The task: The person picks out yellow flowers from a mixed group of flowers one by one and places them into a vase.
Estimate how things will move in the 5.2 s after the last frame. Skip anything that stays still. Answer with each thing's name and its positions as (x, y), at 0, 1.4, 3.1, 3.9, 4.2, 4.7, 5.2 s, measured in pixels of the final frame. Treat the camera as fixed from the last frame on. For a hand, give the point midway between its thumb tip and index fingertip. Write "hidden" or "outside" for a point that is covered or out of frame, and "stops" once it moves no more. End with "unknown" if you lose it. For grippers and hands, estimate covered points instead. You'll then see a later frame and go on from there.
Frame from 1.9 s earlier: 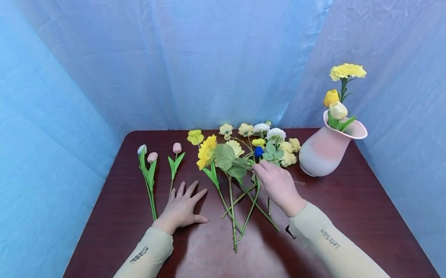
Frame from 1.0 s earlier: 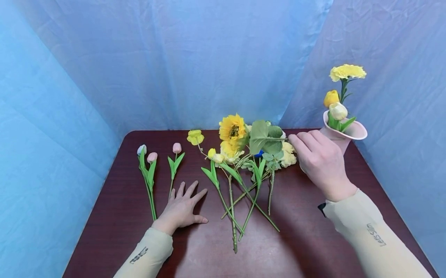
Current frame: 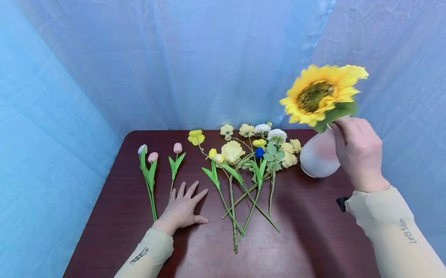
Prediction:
yellow sunflower: (322, 99) (406, 126) stops
right hand: (333, 122) (370, 133) (334, 156) (257, 167) (248, 170) (245, 173) (244, 175)

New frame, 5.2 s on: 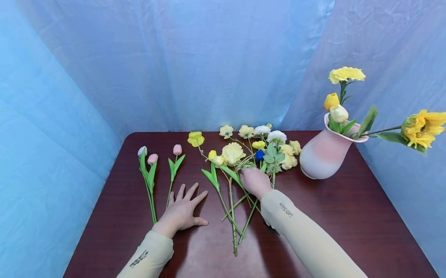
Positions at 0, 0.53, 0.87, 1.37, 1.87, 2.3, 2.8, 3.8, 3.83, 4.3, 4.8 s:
large pale yellow peony: (233, 154) (232, 153) (229, 149) (231, 146) (247, 140) (265, 142) (276, 142) (359, 117) (361, 117) (369, 122) (370, 128)
right hand: (244, 177) (240, 175) (243, 171) (256, 158) (275, 143) (297, 136) (308, 133) (351, 123) (352, 123) (359, 127) (365, 133)

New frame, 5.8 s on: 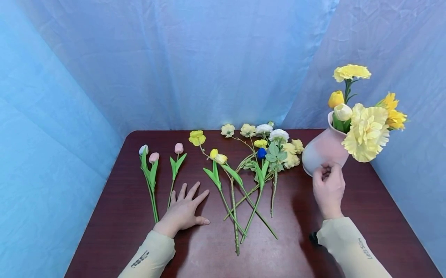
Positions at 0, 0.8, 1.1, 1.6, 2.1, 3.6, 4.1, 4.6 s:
white rose sprig with leaves: (276, 155) (276, 155) (276, 155) (271, 151) (260, 147) (203, 166) (203, 166) (197, 161)
right hand: (324, 167) (286, 180) (276, 187) (273, 187) (265, 190) (238, 198) (272, 193) (272, 197)

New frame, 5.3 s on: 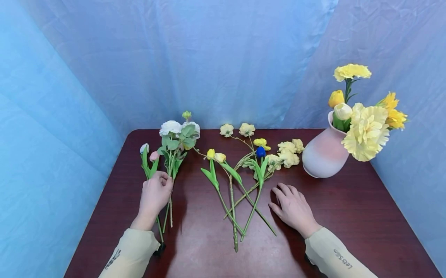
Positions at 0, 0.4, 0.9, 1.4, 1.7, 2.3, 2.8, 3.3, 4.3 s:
white rose sprig with leaves: (176, 144) (149, 147) (147, 159) stops
branching yellow poppy stem: (231, 178) (231, 178) (231, 178) (231, 178) (231, 178) (231, 176) (227, 163) (228, 153) (229, 149)
left hand: (171, 178) (152, 178) (154, 186) (206, 195) (211, 202) unknown
right hand: (272, 196) (273, 196) (267, 188) (251, 186) (237, 191) (233, 191) (230, 181) (229, 176) (236, 173)

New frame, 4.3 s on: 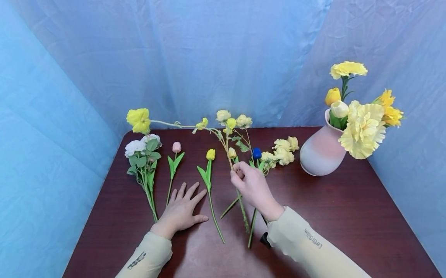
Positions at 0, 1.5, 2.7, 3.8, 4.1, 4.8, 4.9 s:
branching yellow poppy stem: (226, 149) (240, 144) (245, 158) (261, 114) (269, 114) (277, 102) (282, 98)
right hand: (233, 172) (245, 167) (245, 180) (283, 120) (297, 117) (299, 108) (301, 104)

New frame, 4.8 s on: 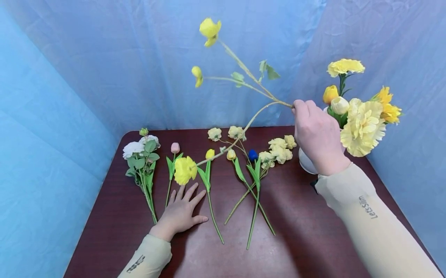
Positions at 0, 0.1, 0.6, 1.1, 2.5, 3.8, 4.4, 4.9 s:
branching yellow poppy stem: (275, 101) (280, 96) (296, 83) (318, 65) (321, 91) (318, 103) stops
right hand: (297, 107) (299, 103) (314, 99) (328, 92) (335, 110) (318, 143) (277, 166) (251, 178)

